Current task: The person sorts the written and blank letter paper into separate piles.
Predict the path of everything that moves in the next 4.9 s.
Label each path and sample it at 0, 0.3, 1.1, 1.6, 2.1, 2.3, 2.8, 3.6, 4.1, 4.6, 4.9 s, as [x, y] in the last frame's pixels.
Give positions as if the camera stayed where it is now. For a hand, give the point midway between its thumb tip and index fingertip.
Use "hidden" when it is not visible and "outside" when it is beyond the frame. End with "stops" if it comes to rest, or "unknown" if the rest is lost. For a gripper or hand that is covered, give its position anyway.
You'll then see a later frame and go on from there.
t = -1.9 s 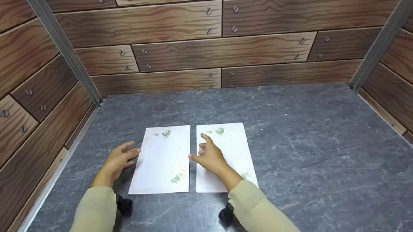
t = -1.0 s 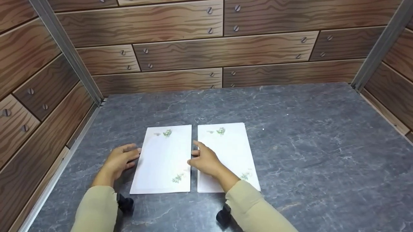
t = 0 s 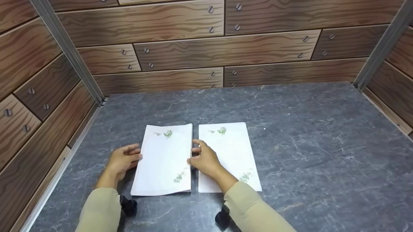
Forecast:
blank floral letter sheet: [165, 159] [166, 158] [176, 152] [189, 151] [201, 151] [205, 151] [216, 154] [226, 156] stops
left hand: [149, 152] [150, 151] [159, 147] [171, 146] [183, 146] [187, 147] [197, 148] [203, 149] stops
right hand: [197, 152] [197, 152] [208, 150] [220, 149] [231, 149] [236, 150] [246, 151] [254, 151] [257, 152] [260, 148] [259, 147]

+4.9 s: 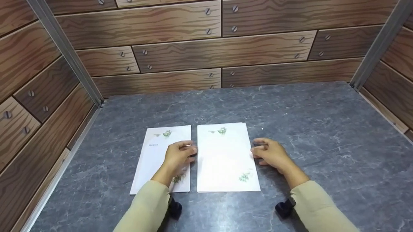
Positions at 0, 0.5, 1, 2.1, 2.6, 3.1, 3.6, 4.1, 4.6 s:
left hand: [201, 147] [188, 144] [169, 141] [147, 148] [148, 149] [148, 149] [147, 149] [147, 151] [149, 152]
right hand: [257, 147] [253, 143] [241, 137] [209, 138] [199, 143] [195, 147] stops

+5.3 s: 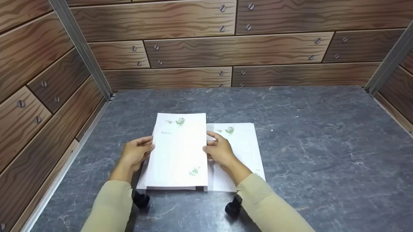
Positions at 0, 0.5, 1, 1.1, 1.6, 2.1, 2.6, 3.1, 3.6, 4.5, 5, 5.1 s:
written floral letter sheet: [179, 150] [191, 145] [205, 145] [208, 145] [223, 145] [236, 148] [251, 150] [265, 153] [278, 154] [292, 157] stops
left hand: [162, 143] [173, 140] [186, 140] [188, 140] [203, 141] [216, 142] [229, 146] [242, 147] [253, 150] [268, 156] stops
right hand: [212, 142] [223, 139] [235, 139] [238, 139] [252, 139] [266, 141] [280, 144] [293, 147] [305, 149] [318, 151] stops

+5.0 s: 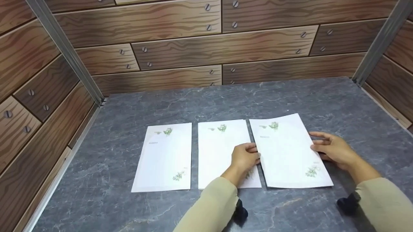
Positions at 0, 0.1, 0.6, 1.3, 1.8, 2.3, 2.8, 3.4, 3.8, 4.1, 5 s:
left hand: [262, 152] [262, 152] [262, 151] [264, 149] [254, 137] [232, 130] [209, 129] [182, 131] [169, 133] [160, 136] [149, 144]
right hand: [311, 142] [312, 142] [314, 143] [310, 137] [293, 126] [277, 123] [262, 123] [241, 129] [232, 131] [224, 133] [201, 142]

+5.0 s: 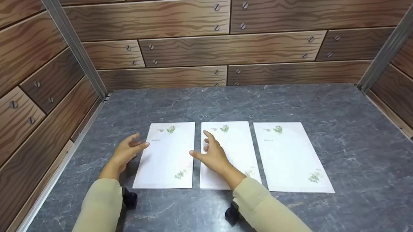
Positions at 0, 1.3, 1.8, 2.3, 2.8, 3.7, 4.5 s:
written floral letter sheet: [168, 154] [168, 154] [168, 154] [168, 155] [167, 156] [169, 151] [188, 144]
left hand: [152, 141] [151, 144] [151, 146] [151, 148] [152, 149] [153, 145] [170, 140]
right hand: [204, 142] [197, 146] [197, 147] [199, 146] [200, 147] [201, 146] [220, 142]

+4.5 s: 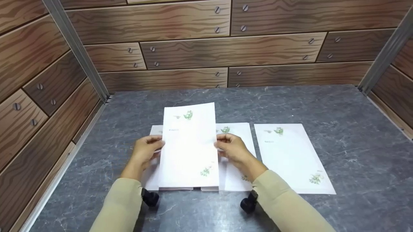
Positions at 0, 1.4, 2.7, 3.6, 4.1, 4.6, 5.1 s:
written floral letter sheet: [189, 146] [245, 146] [284, 153] [290, 157] stops
left hand: [171, 142] [223, 141] [260, 149] [265, 151] [266, 151] [266, 147] [256, 134]
right hand: [220, 144] [273, 144] [311, 148] [317, 150] [319, 150] [320, 145] [317, 135]

